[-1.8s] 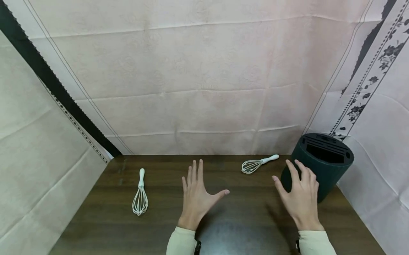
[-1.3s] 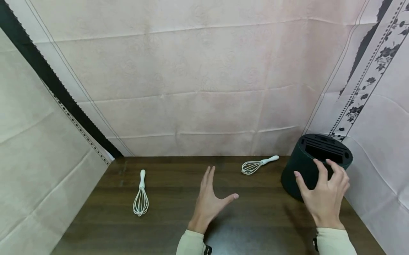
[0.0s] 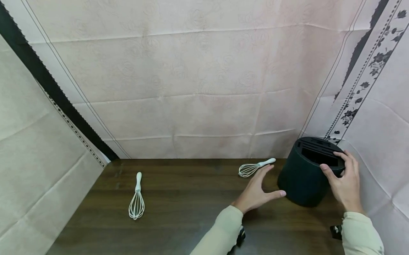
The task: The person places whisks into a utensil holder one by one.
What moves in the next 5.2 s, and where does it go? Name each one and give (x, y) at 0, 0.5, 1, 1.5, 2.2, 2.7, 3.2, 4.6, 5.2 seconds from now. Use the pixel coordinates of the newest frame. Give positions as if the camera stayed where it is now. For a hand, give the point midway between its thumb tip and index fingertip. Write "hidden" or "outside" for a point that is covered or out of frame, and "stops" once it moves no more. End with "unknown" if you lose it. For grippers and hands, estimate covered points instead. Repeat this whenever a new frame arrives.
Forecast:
dark green utensil holder: (311, 172) (306, 174) (294, 176) (283, 176) (262, 178) (242, 179) (224, 180) hidden (217, 179)
left hand: (277, 178) (291, 164) (288, 159) (275, 156) (255, 161) (234, 163) (214, 163) unknown
right hand: (327, 158) (323, 158) (308, 161) (293, 162) (270, 165) (249, 166) (230, 166) (246, 160) (250, 162)

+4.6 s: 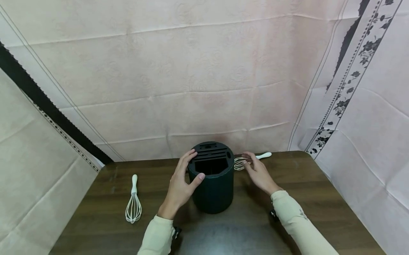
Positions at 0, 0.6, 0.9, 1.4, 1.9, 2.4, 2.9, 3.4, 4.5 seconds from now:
small white whisk: (250, 159) (247, 158) (247, 160) (249, 165) (246, 177) (245, 178) (245, 178) (245, 177) (246, 163)
right hand: (241, 157) (246, 158) (245, 159) (248, 164) (245, 171) (244, 173) (242, 176) (242, 172) (246, 155)

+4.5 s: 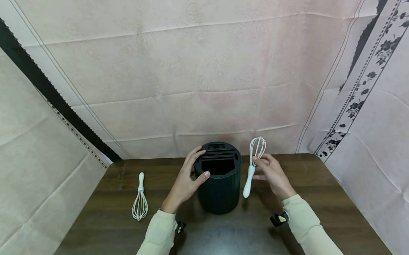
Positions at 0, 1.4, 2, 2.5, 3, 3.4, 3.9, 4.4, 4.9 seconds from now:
small white whisk: (253, 164) (252, 141) (248, 132) (236, 137) (231, 147) (233, 150) (229, 157) (225, 164) (226, 165)
right hand: (253, 156) (253, 131) (252, 119) (237, 127) (233, 136) (235, 136) (230, 147) (225, 156) (226, 160)

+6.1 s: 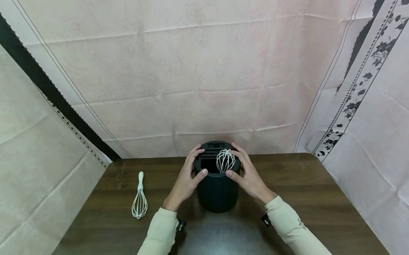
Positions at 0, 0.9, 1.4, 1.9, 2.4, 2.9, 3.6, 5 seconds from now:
small white whisk: (140, 195) (140, 195) (140, 195) (140, 195) (138, 193) (145, 194) (150, 200) (153, 200)
left hand: (204, 159) (188, 160) (154, 174) (132, 187) (138, 193) (145, 194) (150, 196) (157, 199)

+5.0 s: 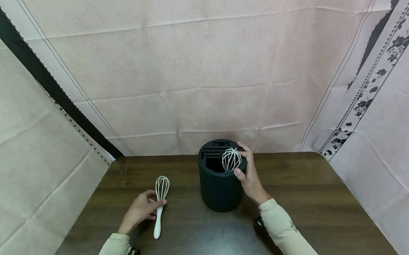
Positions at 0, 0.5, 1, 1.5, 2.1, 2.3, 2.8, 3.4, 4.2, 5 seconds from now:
small white whisk: (160, 205) (163, 202) (162, 197) (164, 192) (162, 184) (162, 182) (168, 175) (173, 168) (189, 148) (202, 142)
left hand: (161, 197) (162, 193) (160, 189) (162, 184) (161, 174) (161, 172) (166, 164) (172, 157) (185, 141) (198, 136)

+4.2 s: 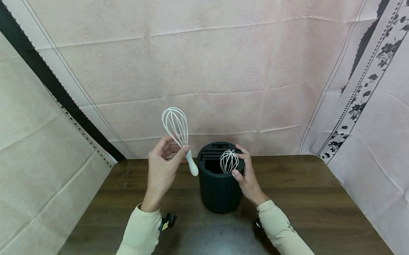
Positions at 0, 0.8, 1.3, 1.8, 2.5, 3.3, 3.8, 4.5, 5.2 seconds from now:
small white whisk: (183, 142) (196, 139) (205, 142) (207, 148) (207, 152) (209, 157) (213, 161) stops
left hand: (184, 142) (196, 137) (204, 139) (205, 144) (204, 141) (209, 147) (213, 155) (214, 158) (210, 158)

